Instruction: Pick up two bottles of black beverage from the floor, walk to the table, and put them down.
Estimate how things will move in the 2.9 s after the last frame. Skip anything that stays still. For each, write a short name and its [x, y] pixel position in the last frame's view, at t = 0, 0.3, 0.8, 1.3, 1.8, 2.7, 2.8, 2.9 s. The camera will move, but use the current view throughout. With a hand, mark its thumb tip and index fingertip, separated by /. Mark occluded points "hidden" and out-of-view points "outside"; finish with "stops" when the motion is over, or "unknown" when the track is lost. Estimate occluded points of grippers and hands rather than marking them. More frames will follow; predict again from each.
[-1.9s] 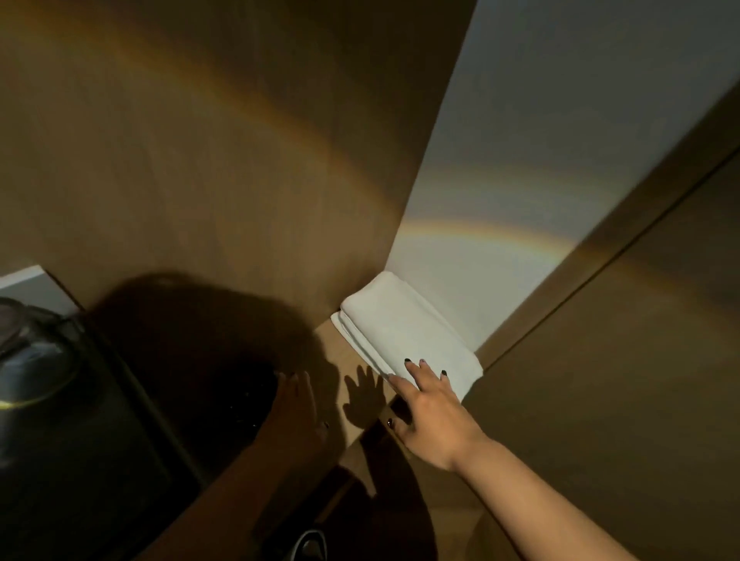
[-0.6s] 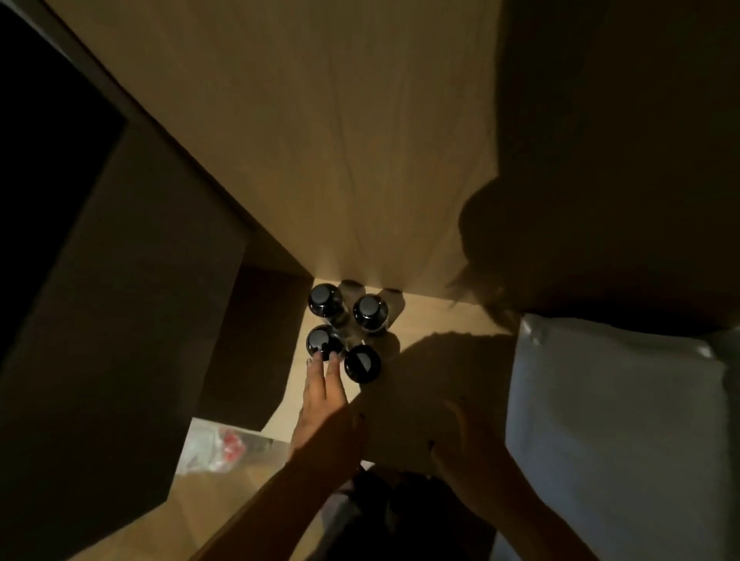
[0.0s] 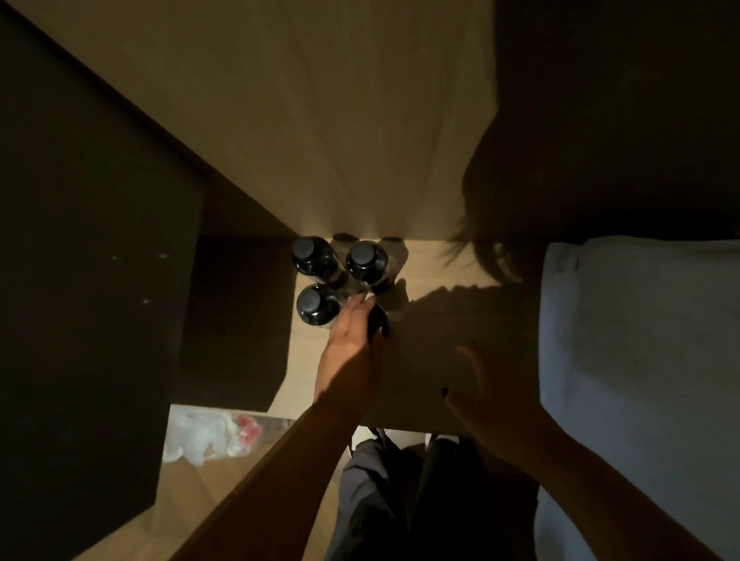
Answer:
black beverage bottle: [377, 320] [383, 333] [431, 376] [429, 368] [442, 380] hidden hidden hidden
black beverage bottle: [317, 305] [317, 305] [317, 305] [317, 305] [320, 303] [212, 481] hidden hidden
left hand: [367, 332]/[373, 293] [372, 329]/[368, 298] [435, 356]/[439, 328] [317, 335]/[286, 307] [343, 309]/[308, 294] unknown
right hand: [441, 385]/[453, 334] [433, 385]/[444, 325] [405, 405]/[402, 377] [412, 389]/[419, 347] [420, 387]/[422, 362] unknown

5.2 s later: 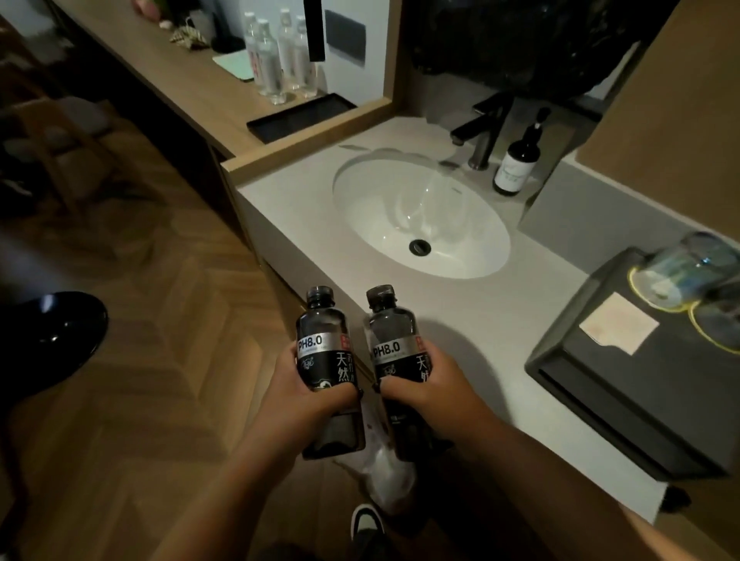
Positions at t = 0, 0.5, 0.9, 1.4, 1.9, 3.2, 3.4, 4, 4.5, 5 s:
black beverage bottle: [400, 370] [324, 269] [249, 195] [233, 129] [220, 95] [241, 65] [250, 74] [249, 79] stops
black beverage bottle: [327, 372] [257, 256] [165, 172] [170, 112] [162, 72] [212, 32] [218, 34] [222, 35] [198, 15] outside
left hand: [355, 395]/[327, 343] [282, 283]/[267, 242] [192, 192]/[189, 172] [187, 127]/[187, 116] [179, 86]/[180, 81] [224, 59]/[225, 46] [225, 62]/[236, 52] [228, 63]/[241, 53] [213, 26]/[229, 5] [176, 32]/[203, 6]
right hand: [380, 389]/[384, 355] [297, 271]/[310, 248] [211, 184]/[236, 174] [204, 118]/[219, 103] [191, 77]/[211, 78] [221, 53]/[238, 49] [229, 65]/[245, 58] [233, 69]/[249, 62] [228, 51]/[250, 48] [175, 52]/[190, 38]

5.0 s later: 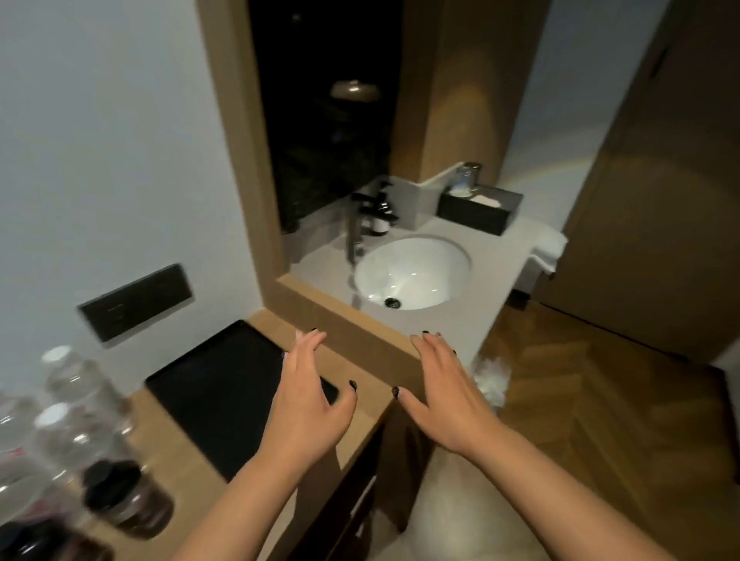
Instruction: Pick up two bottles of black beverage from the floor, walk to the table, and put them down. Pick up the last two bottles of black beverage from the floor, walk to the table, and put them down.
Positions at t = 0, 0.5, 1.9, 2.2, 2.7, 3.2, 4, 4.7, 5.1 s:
black beverage bottle: hidden hidden hidden hidden [464, 256] [464, 256] [464, 256] [465, 255] [478, 247]
left hand: [357, 385]/[329, 326] [577, 351]/[557, 302] [662, 241]/[653, 215] [668, 228]/[652, 206] [592, 211]/[576, 196] [548, 192]/[530, 182] [505, 212]/[487, 211] [471, 247]/[463, 244] [476, 236]/[472, 234]
right hand: [396, 381]/[414, 323] [629, 369]/[647, 323] [693, 247]/[696, 231] [687, 228]/[683, 214] [617, 209]/[608, 202] [563, 184]/[554, 179] [517, 198]/[504, 200] [496, 245]/[484, 243] [492, 245]/[477, 240]

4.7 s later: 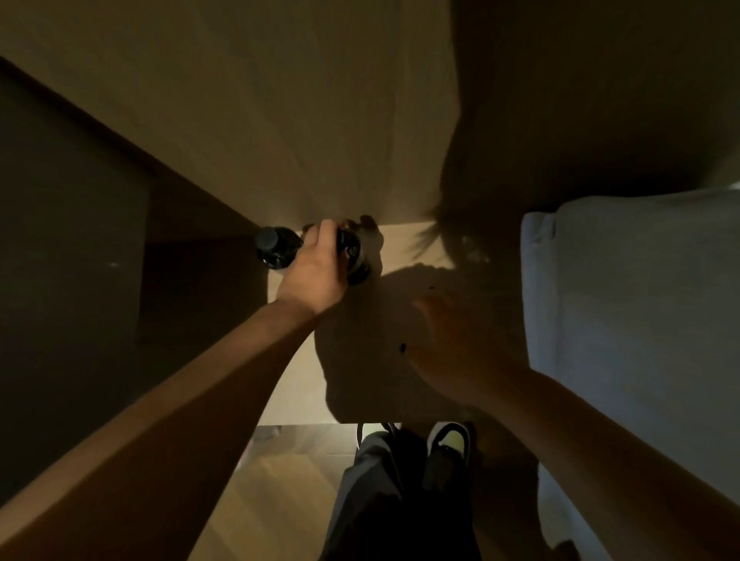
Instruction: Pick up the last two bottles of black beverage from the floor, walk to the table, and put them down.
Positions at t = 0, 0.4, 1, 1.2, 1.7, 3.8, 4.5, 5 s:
black beverage bottle: [350, 254] [364, 280] [383, 311] [399, 310] [419, 336] hidden hidden hidden
left hand: [342, 258]/[342, 223] [333, 249]/[334, 227] [299, 270]/[226, 219] [321, 280]/[255, 240] [311, 255]/[276, 236] unknown
right hand: [400, 340]/[410, 289] [366, 330]/[399, 255] [343, 335]/[361, 307] [359, 335]/[371, 308] [380, 360]/[389, 335] unknown

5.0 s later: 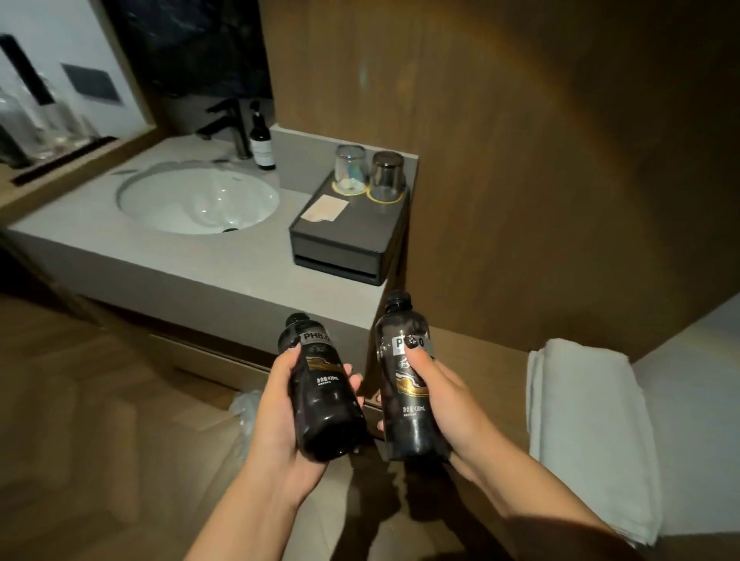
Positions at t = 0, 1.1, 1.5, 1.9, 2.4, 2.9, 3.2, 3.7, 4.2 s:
black beverage bottle: [409, 377] [9, 281] outside outside outside outside outside outside outside
black beverage bottle: [320, 387] outside outside outside outside outside outside outside outside
left hand: [309, 344]/[344, 351] outside outside outside outside outside outside outside outside
right hand: [403, 353]/[385, 361] outside outside outside outside outside outside outside outside

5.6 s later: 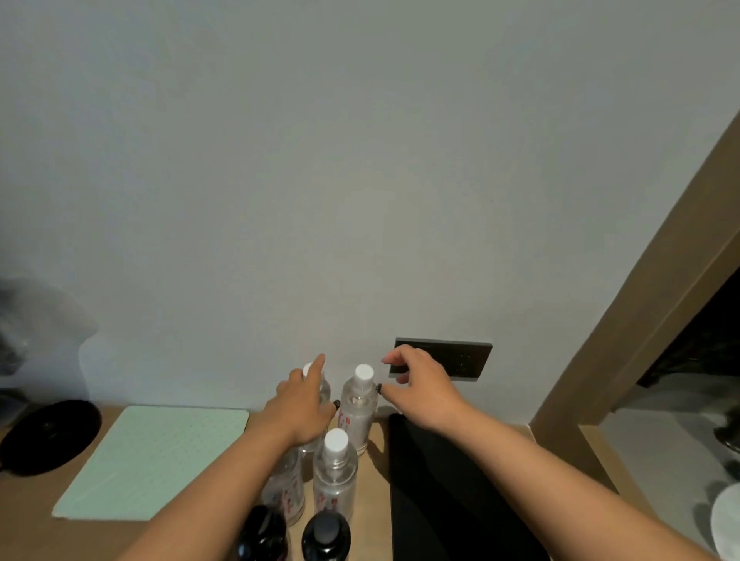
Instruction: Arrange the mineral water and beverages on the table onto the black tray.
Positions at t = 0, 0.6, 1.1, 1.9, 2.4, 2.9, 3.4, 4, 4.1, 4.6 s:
clear water bottle with white cap: [357, 407] [364, 416] [398, 400] [441, 407] [443, 408] [447, 416] [464, 391] stops
clear water bottle with white cap: [317, 391] [317, 409] [319, 411] [321, 409] [323, 408] [363, 375] [432, 385] [418, 454] [416, 459] [480, 449]
clear water bottle with white cap: [335, 473] [335, 473] [335, 473] [335, 473] [335, 473] [335, 473] [335, 473] [346, 478] [347, 476] [386, 387]
left hand: [341, 399]/[322, 350] [326, 377]/[321, 358] [330, 378]/[322, 374] [332, 380]/[324, 375] [325, 382]/[323, 372] [361, 340]/[367, 331] [445, 340]/[436, 306] [351, 489]/[363, 428] [359, 483]/[360, 421] [374, 340]/[362, 323]
right hand: [379, 384]/[380, 356] [366, 381]/[360, 365] [412, 367]/[402, 352] [455, 377]/[446, 353] [456, 378]/[443, 359] [434, 373]/[441, 334] [430, 410]/[444, 366] [411, 477]/[422, 429] [407, 483]/[421, 434] [489, 447]/[460, 431]

